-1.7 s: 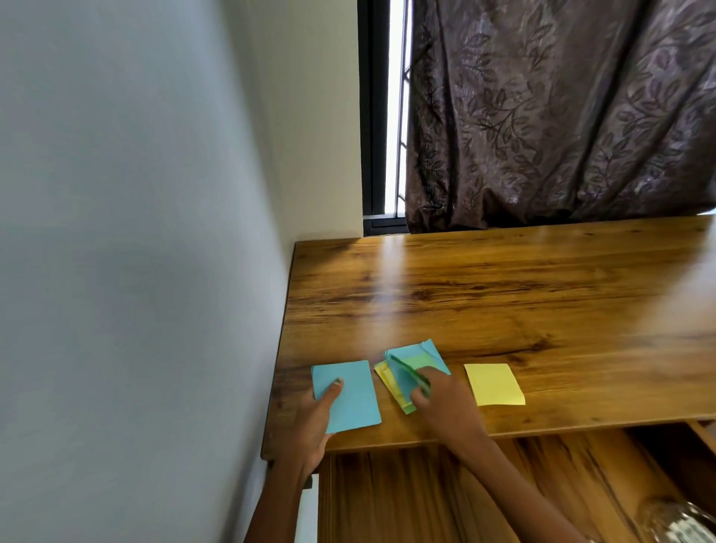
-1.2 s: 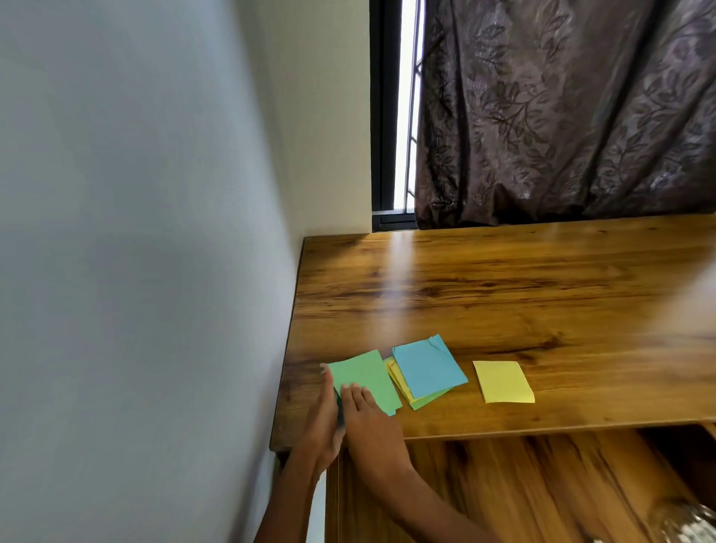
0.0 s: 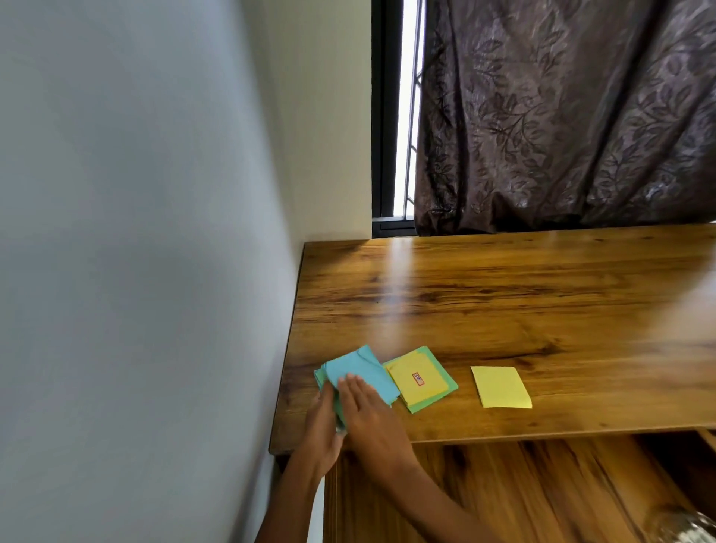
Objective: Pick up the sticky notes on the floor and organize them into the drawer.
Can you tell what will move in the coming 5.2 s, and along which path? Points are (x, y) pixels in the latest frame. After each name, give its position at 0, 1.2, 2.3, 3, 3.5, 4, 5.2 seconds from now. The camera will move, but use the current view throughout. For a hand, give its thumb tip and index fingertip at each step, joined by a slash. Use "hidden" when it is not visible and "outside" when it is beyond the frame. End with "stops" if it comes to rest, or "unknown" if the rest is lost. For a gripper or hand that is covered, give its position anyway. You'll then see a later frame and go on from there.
stack of blue and green sticky notes: (352, 392) (354, 393) (354, 393) (354, 392) (354, 392) (355, 399) (395, 379)
blue sticky note with creased corner: (362, 375) (355, 389) (353, 388) (353, 388) (354, 389) (357, 398) hidden
yellow sticky notes with red label: (417, 378) (413, 377) (473, 381) stops
yellow sticky note pad: hidden hidden (410, 375) (499, 376) stops
green sticky note: (436, 383) (436, 383) (436, 383) (436, 383) (424, 373) (370, 369) (397, 390)
left hand: (343, 394)/(357, 389) (342, 380)/(344, 380) (340, 381)/(343, 380) (341, 379)/(344, 377) (342, 380)/(346, 379) (344, 375)/(359, 378) (378, 369)/(363, 351)
right hand: (348, 435)/(340, 375) (394, 392)/(433, 351) (398, 391)/(436, 353) (499, 381)/(524, 366) (406, 402)/(406, 368) (375, 391)/(368, 367) (404, 361)/(406, 359)

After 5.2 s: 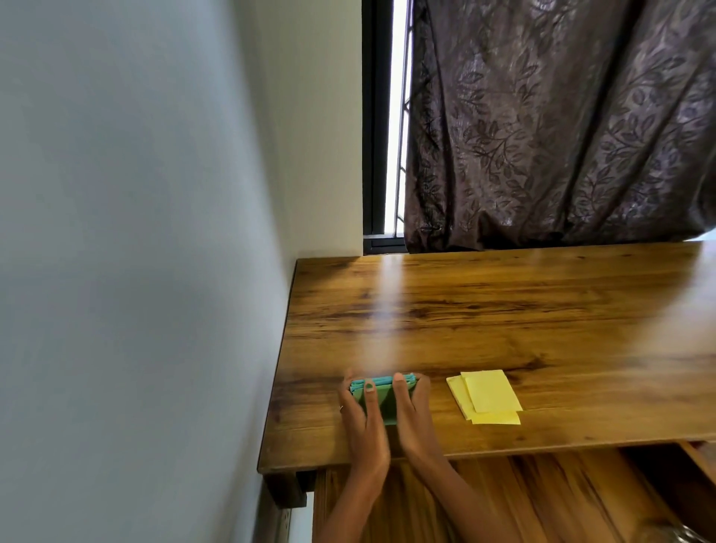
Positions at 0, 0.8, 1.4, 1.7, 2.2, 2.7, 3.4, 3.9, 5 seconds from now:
stack of blue and green sticky notes: (384, 394) (378, 386) (398, 435) outside outside outside outside stops
yellow sticky note pad: (491, 391) (491, 391) (491, 391) (491, 391) (491, 391) (491, 391) (488, 392) (442, 421) (397, 408)
green sticky note: (384, 403) (375, 391) (403, 443) outside outside outside outside stops
left hand: (368, 385)/(353, 367) (360, 395)/(350, 374) (373, 436)/(363, 416) (377, 536)/(346, 488) outside/(382, 540) outside (423, 507)/(432, 476) (417, 464)/(414, 446) (400, 423)/(377, 386)
right hand: (394, 376)/(396, 374) (392, 391)/(395, 368) (407, 428)/(410, 406) (407, 527)/(405, 496) outside outside (487, 401)/(524, 384) (431, 436)/(469, 393) (403, 425)/(402, 393)

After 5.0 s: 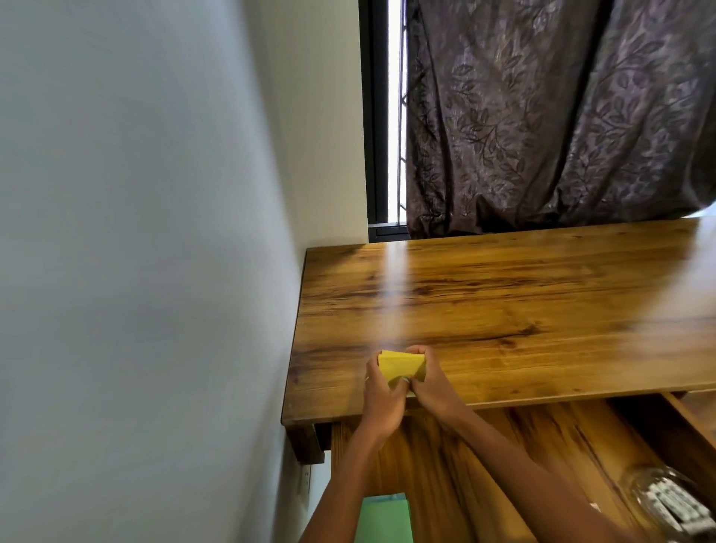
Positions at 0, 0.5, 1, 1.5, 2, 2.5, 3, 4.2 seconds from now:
yellow sticky note pad: (402, 366) (401, 373) (402, 377) (405, 419) (393, 537) outside outside (369, 536)
wooden desk drawer: (515, 481) (515, 481) (515, 481) (515, 481) (515, 481) (515, 481) (515, 481) (524, 496)
left hand: (404, 377)/(384, 348) (379, 372)/(379, 357) (382, 381)/(382, 369) (388, 420)/(382, 388) (378, 477)/(388, 458) (376, 498)/(393, 479) (379, 513)/(385, 505) outside/(463, 497)
right hand: (407, 380)/(406, 353) (412, 370)/(414, 355) (420, 386)/(414, 358) (424, 420)/(418, 382) (411, 531)/(400, 497) (402, 515)/(386, 505) (405, 533)/(398, 506) outside/(442, 510)

